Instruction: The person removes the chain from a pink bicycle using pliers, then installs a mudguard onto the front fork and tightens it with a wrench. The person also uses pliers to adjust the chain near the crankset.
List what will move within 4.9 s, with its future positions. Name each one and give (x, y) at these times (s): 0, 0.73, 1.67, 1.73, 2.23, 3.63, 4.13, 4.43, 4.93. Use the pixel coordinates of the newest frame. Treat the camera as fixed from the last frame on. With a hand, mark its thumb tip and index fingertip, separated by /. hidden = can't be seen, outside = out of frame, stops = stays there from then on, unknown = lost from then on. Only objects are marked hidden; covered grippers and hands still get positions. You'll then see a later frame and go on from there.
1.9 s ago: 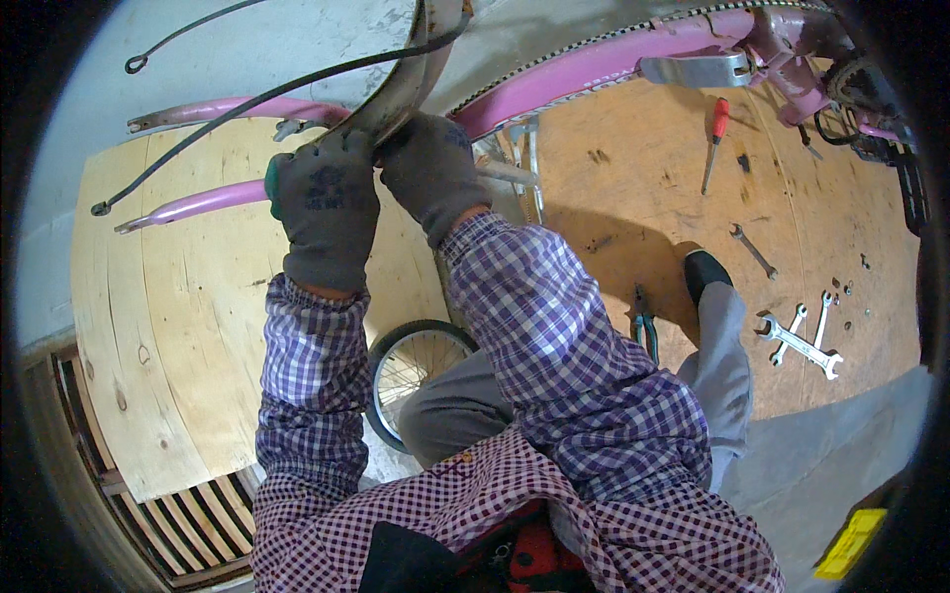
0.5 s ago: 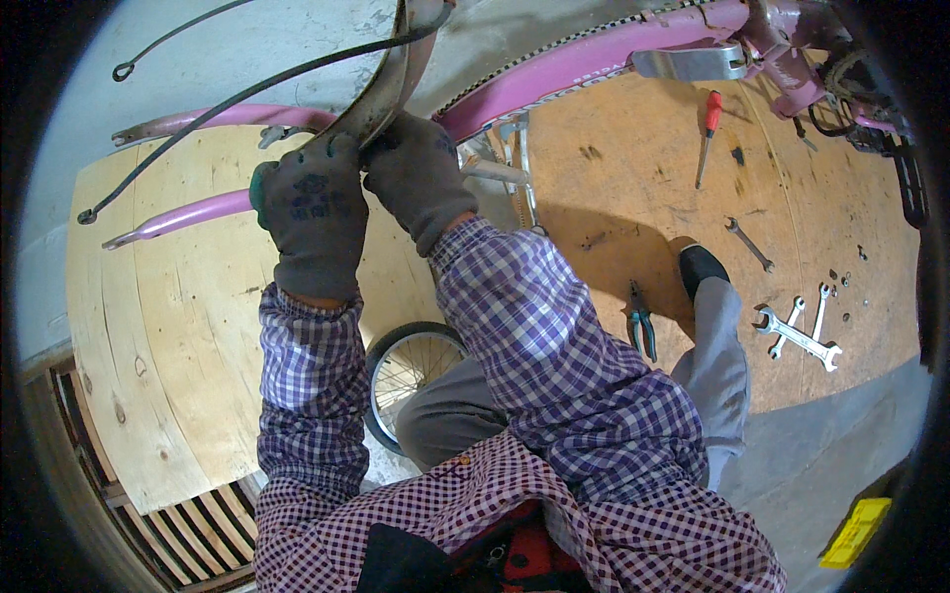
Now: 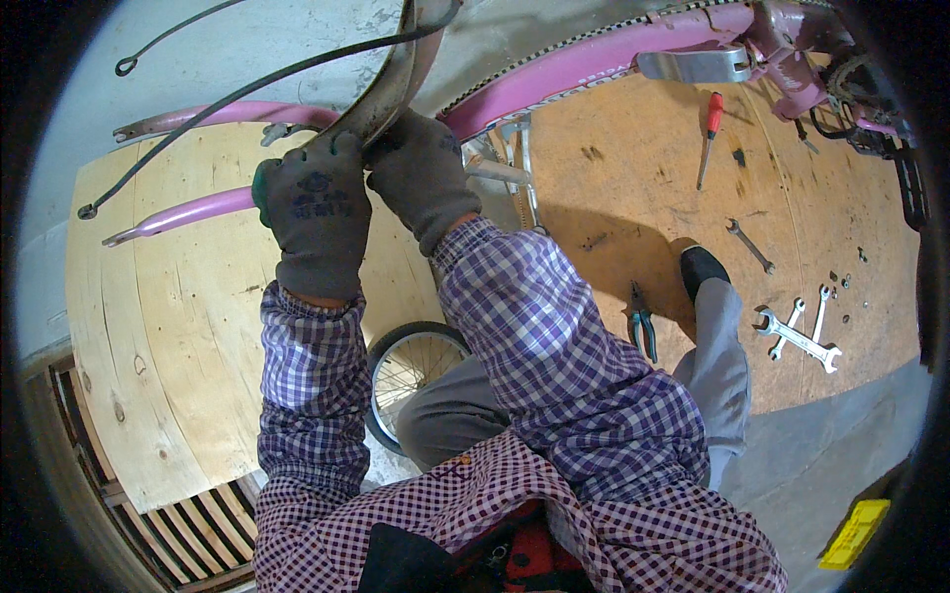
right hand: (367, 148)/(371, 128) (375, 146)/(372, 132) (370, 148)/(367, 133) (370, 148)/(368, 133) (371, 145)/(370, 132) (369, 148)/(368, 138) (372, 162)/(368, 136) (367, 163)/(363, 142) (373, 170)/(368, 148)

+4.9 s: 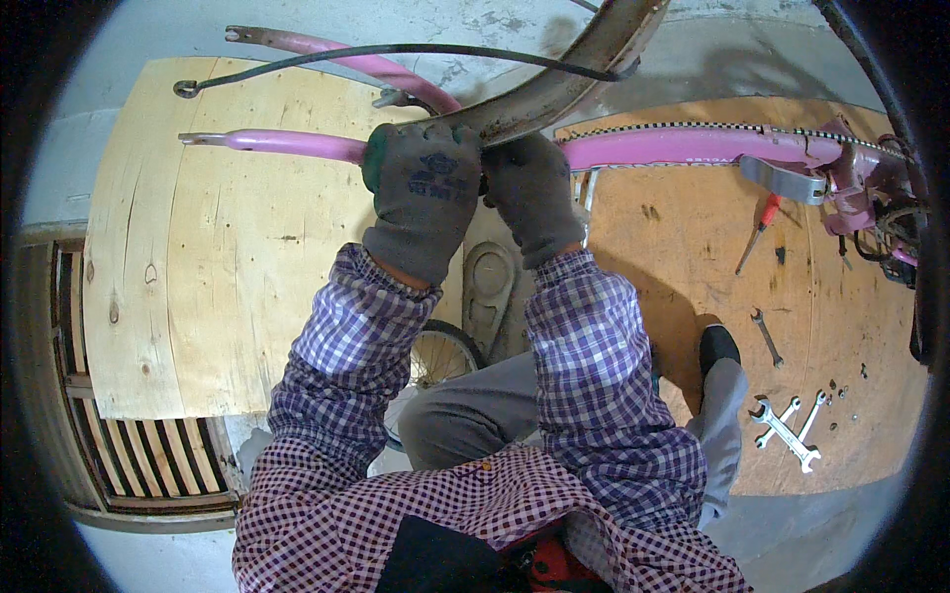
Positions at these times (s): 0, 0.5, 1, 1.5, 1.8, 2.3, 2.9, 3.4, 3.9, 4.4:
rusty metal mudguard with wire stays: (552, 93) (548, 98) (539, 96) (531, 99) (527, 107) (526, 103) (515, 105) stops

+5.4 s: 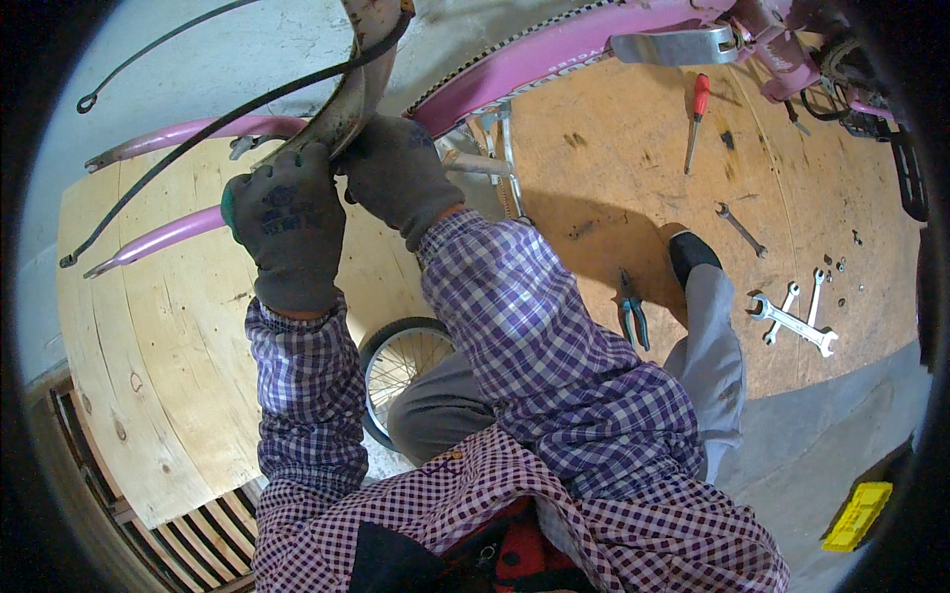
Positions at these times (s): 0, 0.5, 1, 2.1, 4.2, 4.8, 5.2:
rusty metal mudguard with wire stays: (356, 96) (357, 94) (357, 91) (349, 105) (336, 114) (335, 106) (343, 112)
left hand: (315, 162)/(311, 164) (316, 159)/(311, 161) (318, 159)/(312, 164) (350, 231)/(344, 205) (273, 179)/(272, 173) (267, 165)/(269, 160) (257, 175)/(263, 169)
right hand: (341, 166)/(337, 152) (342, 164)/(341, 150) (340, 162)/(340, 147) outside/(337, 0) outside/(280, 12) outside/(302, 9) outside/(268, 37)

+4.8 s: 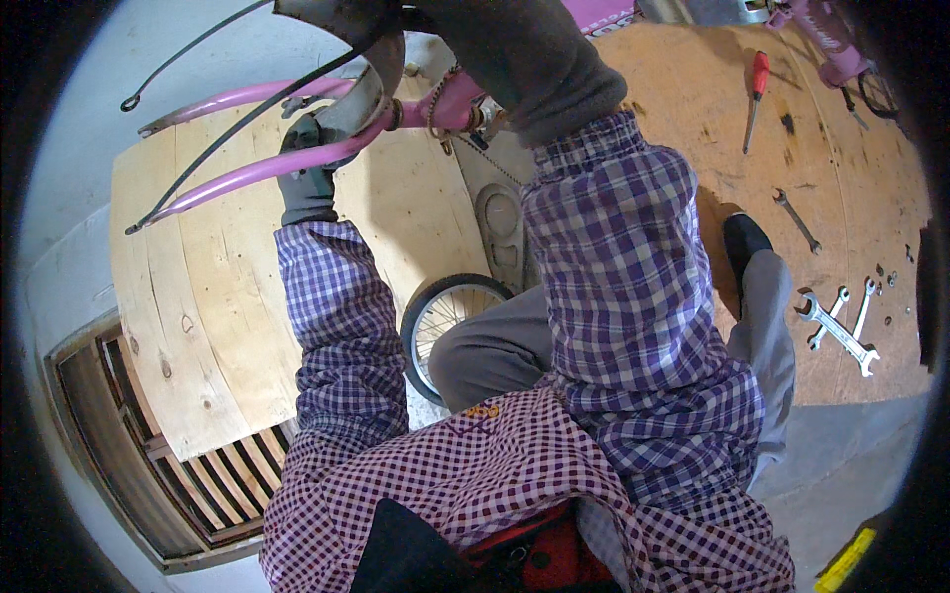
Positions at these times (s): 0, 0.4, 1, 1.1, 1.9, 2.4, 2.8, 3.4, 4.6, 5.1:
rusty metal mudguard with wire stays: (382, 62) (399, 70) (345, 116) (353, 110) (353, 69) (373, 75) (457, 20) (483, 1) hidden hidden
teal and black handled pliers: (675, 287) (675, 287) (675, 287) (675, 287) (675, 287) (675, 287) (675, 287) (675, 287) (675, 287) (688, 262)
left hand: (320, 120)/(323, 115) (311, 129)/(317, 124) (329, 116)/(334, 110) (331, 115)/(337, 109) (324, 126)/(342, 118) (319, 124)/(339, 110) (360, 118)/(362, 101) (406, 79)/(401, 57) unknown
right hand: outside outside/(290, 5) outside/(268, 24) outside/(268, 29) (385, 93)/(393, 88) (392, 98)/(400, 93) (450, 101)/(445, 81) (559, 208)/(583, 176) (695, 283)/(713, 291) (693, 282)/(717, 279)

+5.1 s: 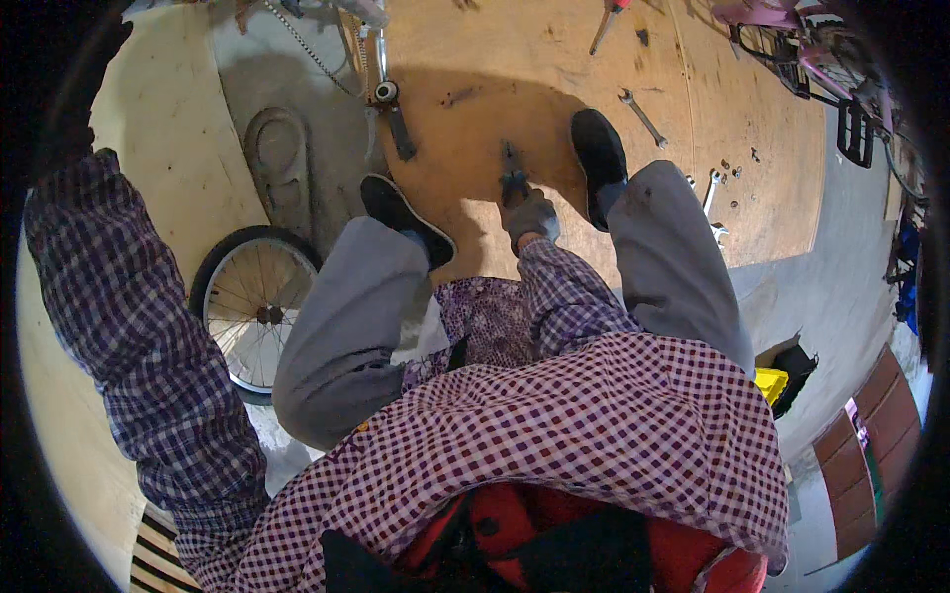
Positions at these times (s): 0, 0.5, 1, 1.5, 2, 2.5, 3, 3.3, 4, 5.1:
teal and black handled pliers: (514, 181) (491, 189) (227, 210) (172, 263) (243, 11) outside outside outside outside (147, 31)
right hand: (504, 198)/(531, 191) (490, 224)/(500, 216) (424, 128)/(415, 93) (389, 121)/(355, 69) (324, 57)/(351, 27) (307, 20)/outside (292, 18)/outside (292, 20)/outside (292, 26)/outside (274, 45)/(315, 21)

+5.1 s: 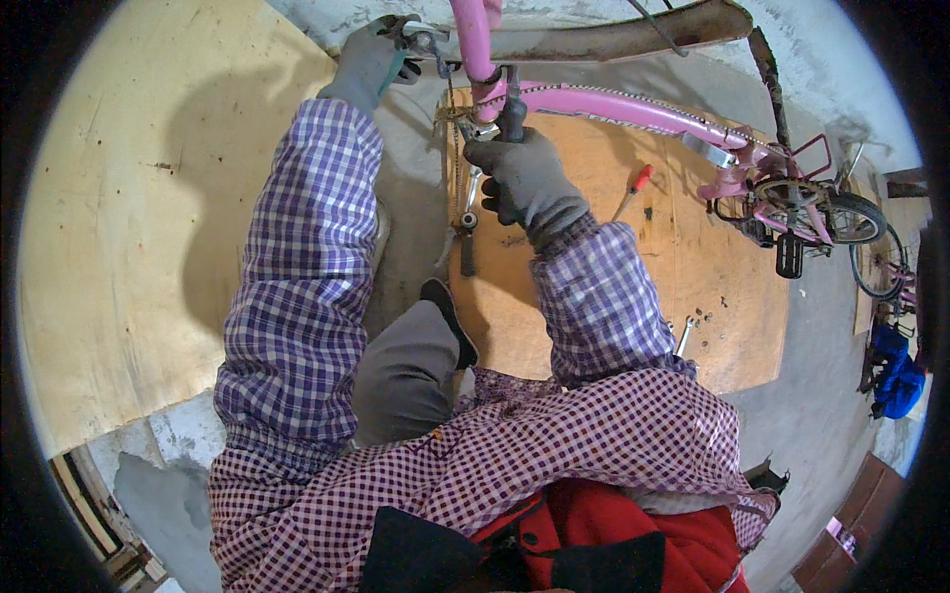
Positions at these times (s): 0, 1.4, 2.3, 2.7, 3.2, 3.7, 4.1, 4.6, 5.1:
teal and black handled pliers: (512, 116) (504, 126) (521, 119) (514, 122) (523, 115) (527, 118) (532, 113) (531, 128) (553, 117)
left hand: (396, 42)/(408, 38) (399, 48)/(414, 36) (403, 43)/(416, 28) (403, 46)/(415, 34) (419, 42)/(426, 33) (433, 56)/(439, 51) (432, 42)/(435, 32) (442, 42)/(447, 36) (457, 32)/(453, 30)
right hand: (471, 151)/(488, 149) (471, 155)/(489, 144) (486, 154)/(498, 156) (486, 149)/(500, 128) (491, 147)/(499, 148) (497, 158)/(510, 135) (509, 145)/(509, 143) (502, 160)/(514, 135) (538, 137)/(528, 143)

